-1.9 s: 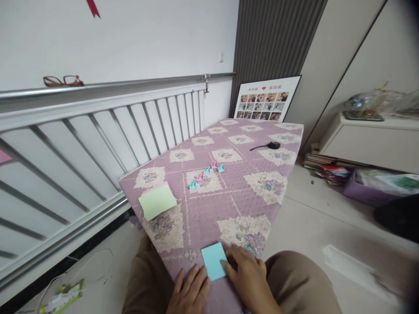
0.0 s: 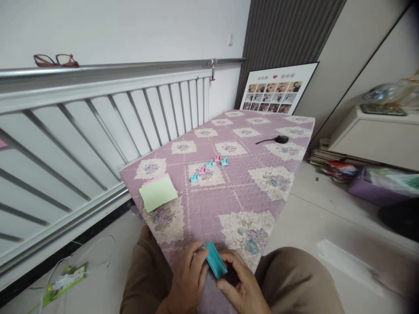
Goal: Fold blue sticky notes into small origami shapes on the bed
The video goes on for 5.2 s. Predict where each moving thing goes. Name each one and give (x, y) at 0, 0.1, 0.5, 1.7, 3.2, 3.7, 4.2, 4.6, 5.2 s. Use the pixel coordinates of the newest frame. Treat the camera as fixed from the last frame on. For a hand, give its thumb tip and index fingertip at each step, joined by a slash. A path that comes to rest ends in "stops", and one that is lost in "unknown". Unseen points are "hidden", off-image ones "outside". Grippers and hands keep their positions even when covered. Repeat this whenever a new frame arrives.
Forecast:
blue sticky note: (216, 261) (215, 261) (217, 252) (213, 255) (215, 248) (215, 249) (214, 249) (218, 247) (220, 248)
left hand: (201, 263)/(207, 251) (201, 263)/(208, 253) (196, 264)/(207, 258) (190, 267)/(200, 260) (197, 249)/(193, 253) (196, 248)/(193, 251) (193, 246)/(191, 250) (206, 259)/(213, 255) (201, 264)/(212, 257)
right hand: (217, 279)/(216, 259) (217, 280)/(216, 260) (237, 247)/(238, 229) (217, 277)/(208, 264) (216, 254)/(218, 263) (216, 254)/(219, 263) (216, 254)/(219, 263) (219, 254)/(219, 261) (211, 280)/(206, 263)

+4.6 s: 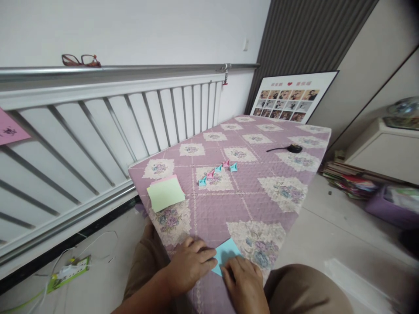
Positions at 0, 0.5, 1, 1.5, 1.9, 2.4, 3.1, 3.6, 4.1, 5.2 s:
blue sticky note: (225, 256) (227, 258) (225, 258) (224, 259) (221, 254) (219, 259) (212, 262) (212, 261) (215, 257) (214, 255)
left hand: (213, 268)/(221, 264) (208, 272)/(220, 266) (191, 269)/(202, 264) (191, 271)/(201, 263) (187, 268)/(199, 260) (191, 266)/(187, 241) (195, 255)/(200, 238) (192, 250)/(198, 240) (196, 268)/(207, 265) (198, 253)/(195, 258)
right hand: (226, 264)/(226, 272) (217, 290)/(212, 271) (228, 291)/(222, 276) (228, 285)/(223, 280) (220, 272)/(217, 269) (230, 253)/(229, 256) (225, 262)/(222, 265) (221, 277)/(216, 269) (220, 273)/(216, 270) (218, 261)/(221, 270)

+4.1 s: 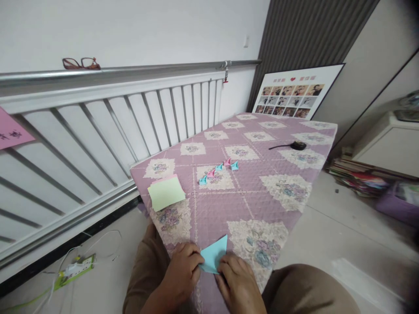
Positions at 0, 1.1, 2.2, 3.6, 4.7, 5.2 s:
left hand: (196, 267)/(206, 264) (198, 251)/(195, 257) (195, 252)/(194, 256) (209, 274)/(219, 268) (184, 268)/(193, 261) (202, 265)/(207, 262)
right hand: (220, 272)/(216, 269) (218, 261)/(221, 269) (218, 260)/(221, 268) (229, 284)/(222, 275) (219, 286)/(215, 269) (221, 275)/(219, 274)

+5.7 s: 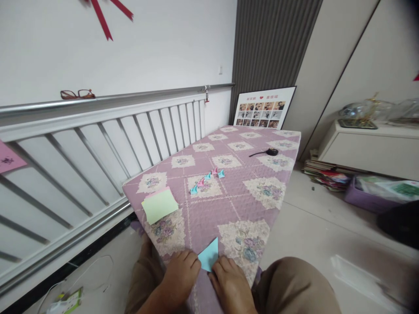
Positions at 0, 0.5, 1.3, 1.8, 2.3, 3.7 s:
blue sticky note: (209, 256) (210, 257) (206, 261) (212, 270) (210, 283) (206, 265)
left hand: (198, 268)/(198, 268) (193, 264)/(199, 262) (196, 270)/(194, 258) (193, 259)/(196, 260) (211, 273)/(212, 266) (203, 270)/(199, 281)
right hand: (213, 273)/(213, 274) (215, 272)/(213, 274) (220, 267)/(216, 271) (229, 268)/(224, 267) (224, 286)/(218, 280) (220, 276)/(223, 287)

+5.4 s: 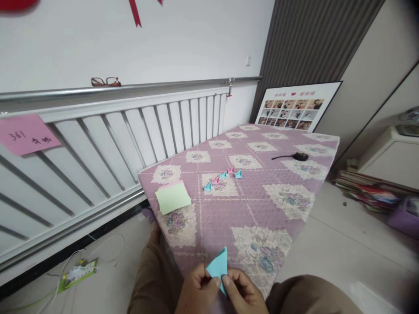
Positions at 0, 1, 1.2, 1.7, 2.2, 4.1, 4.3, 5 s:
blue sticky note: (219, 266) (220, 264) (219, 266) (217, 269) (216, 267) (221, 264) (219, 266) (213, 279)
left hand: (219, 278)/(215, 283) (219, 282)/(215, 287) (218, 281)/(213, 284) (206, 258)/(203, 277) (209, 265)/(207, 281) (225, 273)/(223, 280) unknown
right hand: (222, 274)/(222, 281) (222, 273)/(224, 282) (218, 275)/(219, 290) (215, 275)/(216, 292) (215, 273)/(215, 290) (225, 274)/(223, 285) (230, 274)/(229, 278) (233, 285)/(233, 286)

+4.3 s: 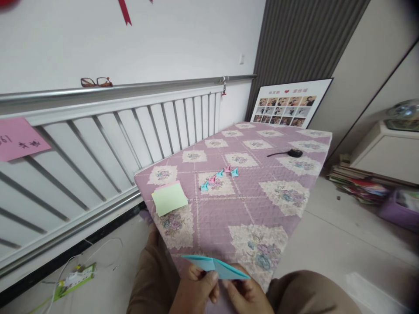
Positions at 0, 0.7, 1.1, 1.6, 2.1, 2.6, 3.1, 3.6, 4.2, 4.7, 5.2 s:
blue sticky note: (215, 267) (210, 281) (206, 283) (202, 286) (213, 296) (216, 296) (215, 298) (216, 294) (216, 294) (217, 298) (217, 300)
right hand: (226, 275)/(226, 279) (229, 286)/(229, 287) (225, 293)/(222, 297) (220, 307)/(221, 308) (225, 293)/(227, 299) (227, 304)/(229, 309) (224, 308)/(228, 307) (226, 310)/(229, 300) (227, 302)/(229, 297) (222, 296)/(225, 294) (223, 296)/(224, 297)

